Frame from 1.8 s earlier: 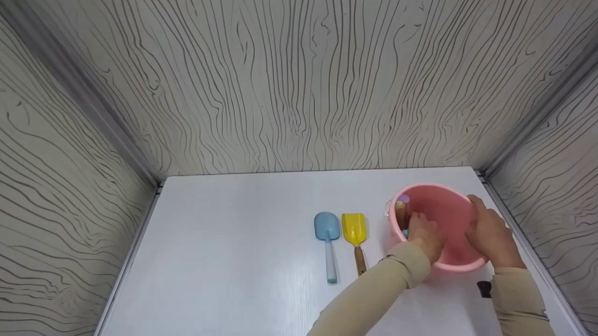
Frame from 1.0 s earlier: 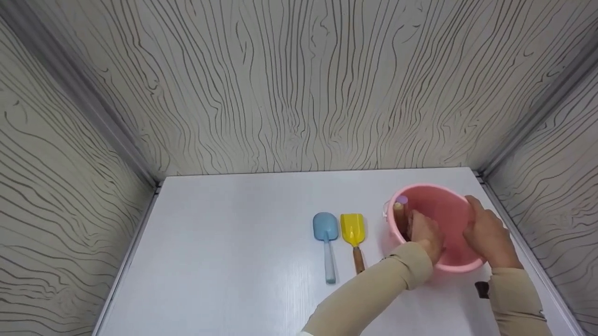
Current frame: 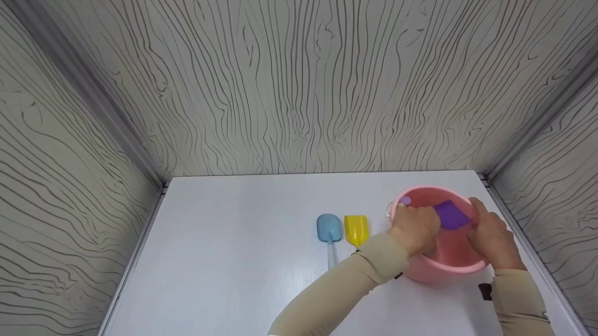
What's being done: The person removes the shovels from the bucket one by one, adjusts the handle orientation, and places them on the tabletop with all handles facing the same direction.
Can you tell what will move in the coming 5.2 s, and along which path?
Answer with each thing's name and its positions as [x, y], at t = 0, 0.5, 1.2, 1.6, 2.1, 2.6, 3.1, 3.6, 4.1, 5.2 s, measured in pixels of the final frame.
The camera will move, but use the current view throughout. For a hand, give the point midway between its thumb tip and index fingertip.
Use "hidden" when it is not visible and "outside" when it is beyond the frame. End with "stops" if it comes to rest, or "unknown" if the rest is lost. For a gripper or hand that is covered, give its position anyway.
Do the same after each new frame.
purple shovel with pink handle: [442, 217] [408, 212] [332, 218] [313, 223] [300, 233] [300, 238] [301, 241] stops
left hand: [434, 246] [409, 229] [338, 236] [320, 240] [309, 249] [309, 253] [311, 254] [313, 256] [312, 259] [310, 254]

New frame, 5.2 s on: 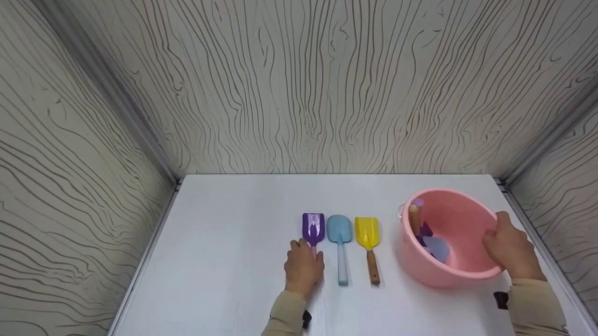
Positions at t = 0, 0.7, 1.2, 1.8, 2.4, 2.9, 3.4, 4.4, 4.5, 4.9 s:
light blue pointed trowel: [435, 247] [435, 247] [435, 247] [435, 247] hidden hidden hidden [457, 244] [457, 242] [457, 227]
left hand: [320, 254] [374, 230] [429, 229] [448, 251] [444, 258] unknown

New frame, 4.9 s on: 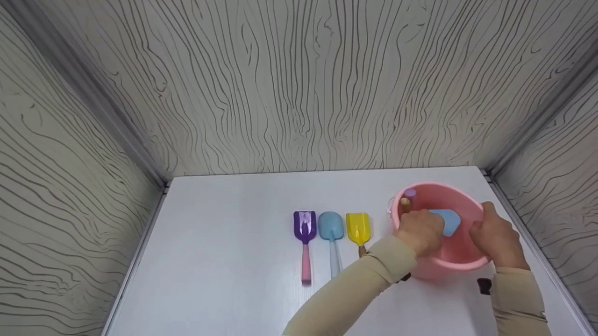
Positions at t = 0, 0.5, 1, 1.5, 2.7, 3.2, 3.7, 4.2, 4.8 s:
light blue pointed trowel: [445, 221] [438, 213] [420, 202] [368, 193] [304, 218] [288, 228] [280, 235] [278, 238] [278, 240]
left hand: [441, 245] [435, 237] [422, 226] [373, 210] [314, 233] [297, 240] [289, 246] [285, 251] [285, 252]

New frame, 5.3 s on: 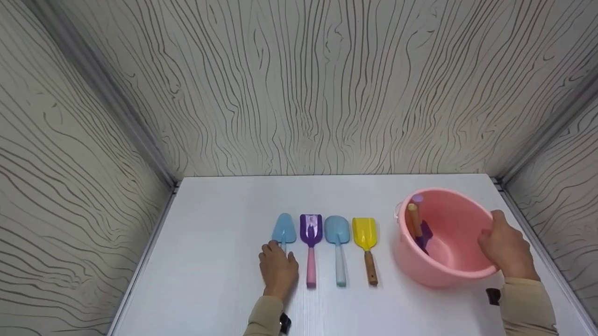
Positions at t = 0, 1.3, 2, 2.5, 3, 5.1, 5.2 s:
dark blue trowel with wooden handle: [415, 221] [415, 221] hidden hidden hidden hidden [440, 258]
left hand: [291, 255] [387, 207] [430, 222] [440, 233] [442, 244] unknown

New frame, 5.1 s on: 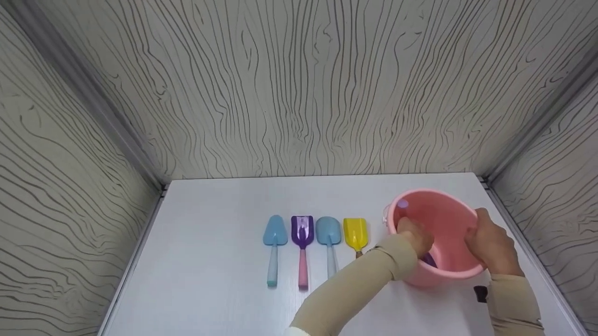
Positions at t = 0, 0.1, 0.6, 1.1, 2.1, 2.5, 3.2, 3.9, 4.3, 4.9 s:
dark blue trowel with wooden handle: hidden [429, 257] [431, 251] [431, 240] [397, 206] [361, 204] [317, 209] [290, 216] [278, 228] [258, 236]

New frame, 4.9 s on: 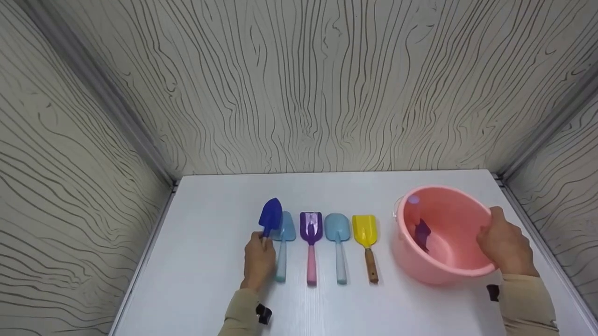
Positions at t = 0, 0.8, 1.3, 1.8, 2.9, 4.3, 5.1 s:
dark blue trowel with wooden handle: [266, 231] [256, 240] stops
left hand: [276, 245] [267, 253] [266, 252] [264, 252] [266, 254] [347, 208] [410, 207]

